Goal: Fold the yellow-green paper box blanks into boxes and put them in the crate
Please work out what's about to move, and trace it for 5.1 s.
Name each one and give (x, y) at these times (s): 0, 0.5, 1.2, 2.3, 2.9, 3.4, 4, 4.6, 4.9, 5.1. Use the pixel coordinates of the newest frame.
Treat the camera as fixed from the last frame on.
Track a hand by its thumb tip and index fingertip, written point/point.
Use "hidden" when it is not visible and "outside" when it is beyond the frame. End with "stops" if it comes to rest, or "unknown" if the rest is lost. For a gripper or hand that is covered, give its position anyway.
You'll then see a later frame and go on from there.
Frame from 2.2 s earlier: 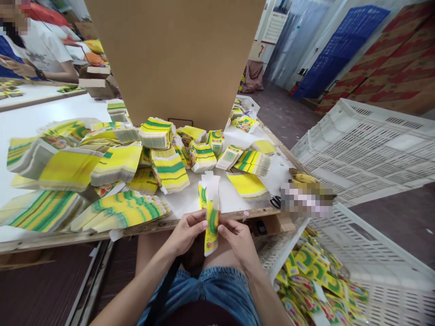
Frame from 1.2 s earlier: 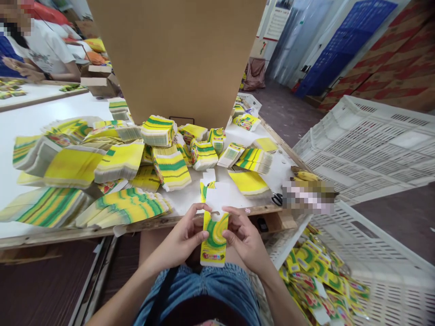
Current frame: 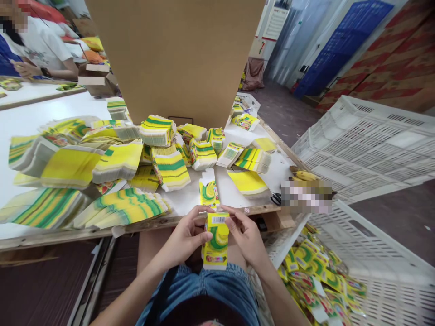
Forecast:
yellow-green paper box blank: (209, 191) (209, 191) (209, 205) (213, 246) (214, 240) (228, 249) hidden hidden hidden hidden
yellow-green paper box blank: hidden hidden hidden (208, 191) (208, 191) (208, 191) (208, 191) (209, 216) (209, 219) (213, 219)
left hand: (220, 237)/(214, 214) (207, 210)/(210, 202) (205, 207)/(212, 199) (211, 241)/(207, 211) (215, 237)/(217, 214) (230, 245)/(228, 222) (207, 214)/(212, 206) (207, 219)/(216, 206) (208, 216)/(214, 212) (210, 219)/(205, 204)
right hand: (222, 219)/(217, 211) (237, 210)/(237, 206) (222, 204)/(222, 203) (222, 220)/(219, 223) (217, 228)/(217, 214) (232, 225)/(229, 223) (212, 197)/(214, 196) (216, 217)/(215, 215) (216, 223)/(214, 220) (216, 223)/(217, 218)

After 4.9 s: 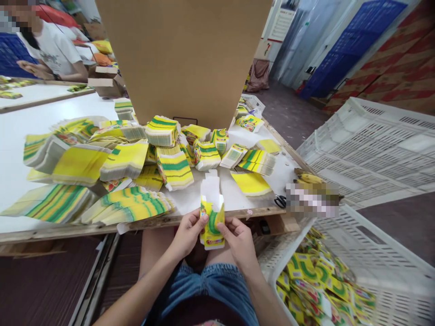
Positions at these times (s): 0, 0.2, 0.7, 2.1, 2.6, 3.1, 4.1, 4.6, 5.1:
yellow-green paper box blank: (213, 218) (216, 219) (218, 246) (214, 240) (221, 245) hidden hidden hidden hidden
yellow-green paper box blank: hidden hidden (211, 191) (211, 191) (211, 191) (211, 191) (210, 187) (213, 216) (209, 216)
left hand: (211, 216)/(217, 212) (213, 219)/(208, 204) (214, 245)/(210, 214) (217, 233)/(221, 212) (225, 241)/(228, 219) (212, 211)/(213, 202) (209, 208)/(212, 200) (213, 214)/(220, 207) (213, 217)/(218, 204)
right hand: (219, 223)/(217, 220) (219, 224)/(220, 218) (227, 225)/(222, 221) (219, 228)/(218, 215) (228, 224)/(225, 220) (224, 204)/(224, 201) (220, 195)/(221, 193) (220, 216)/(218, 214) (218, 221)/(227, 204)

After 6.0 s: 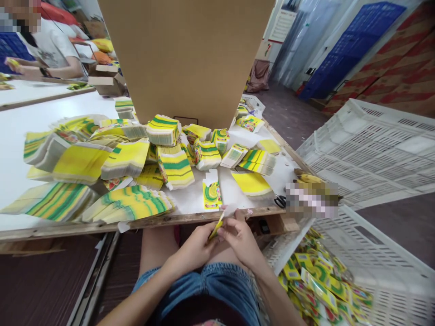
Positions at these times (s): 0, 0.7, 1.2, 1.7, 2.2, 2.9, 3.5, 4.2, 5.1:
yellow-green paper box blank: (217, 225) (212, 221) (217, 230) (218, 237) (220, 241) hidden hidden hidden hidden
yellow-green paper box blank: (212, 193) (212, 193) (212, 193) (212, 193) (212, 193) (212, 193) (208, 191) (207, 187) (214, 210)
left hand: (225, 238)/(232, 222) (214, 221)/(213, 219) (215, 226)/(214, 208) (219, 232)/(222, 215) (223, 233)/(224, 215) (210, 215)/(213, 210) (210, 216)/(212, 211) (210, 216)/(213, 210) (212, 210)/(223, 204)
right hand: (218, 227)/(217, 228) (220, 225)/(220, 215) (226, 225)/(226, 211) (235, 220)/(223, 217) (224, 224)/(220, 214) (218, 202)/(220, 196) (214, 199)/(219, 193) (216, 193)/(219, 192) (223, 209)/(222, 208)

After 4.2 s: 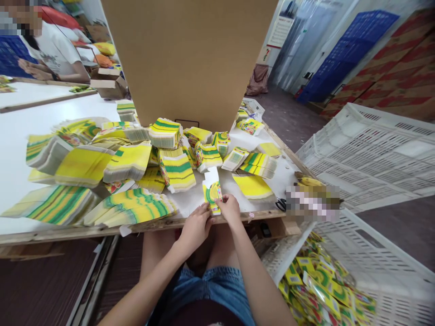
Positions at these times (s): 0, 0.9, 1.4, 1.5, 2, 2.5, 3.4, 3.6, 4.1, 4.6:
yellow-green paper box blank: (213, 191) (227, 216) (228, 217) (230, 220) hidden (232, 236) hidden hidden hidden hidden
yellow-green paper box blank: hidden hidden hidden hidden (219, 194) (219, 194) (218, 193) (220, 203) (220, 215) (226, 245)
left hand: (212, 219)/(215, 213) (215, 213)/(226, 207) (218, 215)/(210, 200) (217, 219)/(208, 198) (222, 237)/(220, 209) (221, 234)/(223, 213) (216, 212)/(218, 204) (215, 204)/(220, 196) (221, 211)/(222, 207) (226, 238)/(223, 216)
right hand: (218, 196)/(221, 195) (227, 212)/(225, 211) unknown

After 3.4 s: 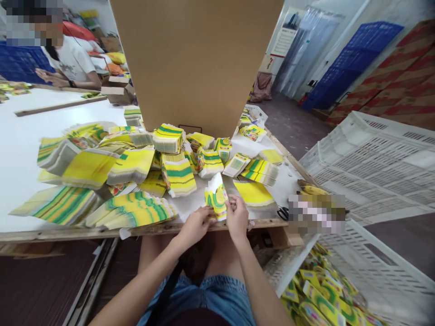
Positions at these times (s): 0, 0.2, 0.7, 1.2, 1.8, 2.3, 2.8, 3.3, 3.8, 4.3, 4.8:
yellow-green paper box blank: (218, 199) (220, 209) (219, 222) (224, 253) (223, 244) (234, 251) hidden hidden hidden hidden hidden
yellow-green paper box blank: hidden hidden hidden (216, 199) (216, 199) (216, 199) (216, 199) (217, 197) (217, 219) (216, 221) (223, 256)
left hand: (216, 218)/(218, 210) (214, 210)/(220, 202) (220, 218)/(221, 213) (224, 245)/(222, 222) (226, 242)/(229, 220) (237, 238)/(240, 227) (216, 221)/(219, 212) (214, 219)/(216, 210) (213, 220)/(222, 210) (213, 217)/(215, 211) (221, 250)/(220, 225)
right hand: (226, 202)/(228, 198) (232, 211)/(231, 209) (224, 226)/(224, 228) (232, 228)/(229, 235) (226, 234)/(227, 221) (243, 233)/(240, 231) (227, 210)/(228, 205) (224, 203)/(223, 202) (222, 221)/(222, 217) (221, 225)/(220, 225) (229, 233)/(226, 236)

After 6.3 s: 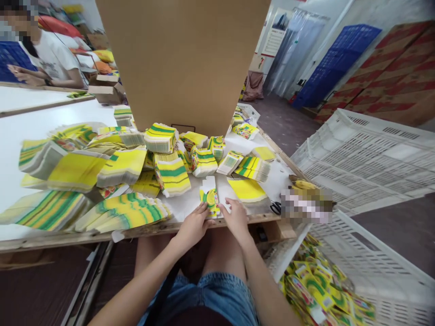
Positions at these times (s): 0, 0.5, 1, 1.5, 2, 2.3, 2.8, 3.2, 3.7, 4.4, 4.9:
yellow-green paper box blank: (210, 198) (210, 195) (213, 226) (214, 220) (214, 246) (210, 239) (214, 242) hidden hidden hidden hidden
yellow-green paper box blank: hidden hidden hidden hidden (209, 197) (209, 197) (209, 197) (209, 197) (208, 199) (209, 218) (206, 221)
left hand: (213, 221)/(215, 211) (208, 214)/(209, 204) (210, 227)/(218, 213) (211, 221)/(208, 207) (214, 247)/(209, 217) (213, 240)/(215, 217) (216, 242)/(217, 217) (215, 224)/(217, 211) (210, 221)/(214, 215) (206, 219)/(216, 212) (201, 217)/(212, 214)
right hand: (222, 207)/(222, 204) (220, 199)/(221, 198) (218, 219)/(216, 215) (217, 221)/(220, 218) (223, 228)/(220, 232) (228, 224)/(220, 220) (218, 228)/(215, 215) (261, 235)/(262, 231) (215, 204)/(215, 200) (217, 215)/(217, 213) (212, 223)/(219, 204)

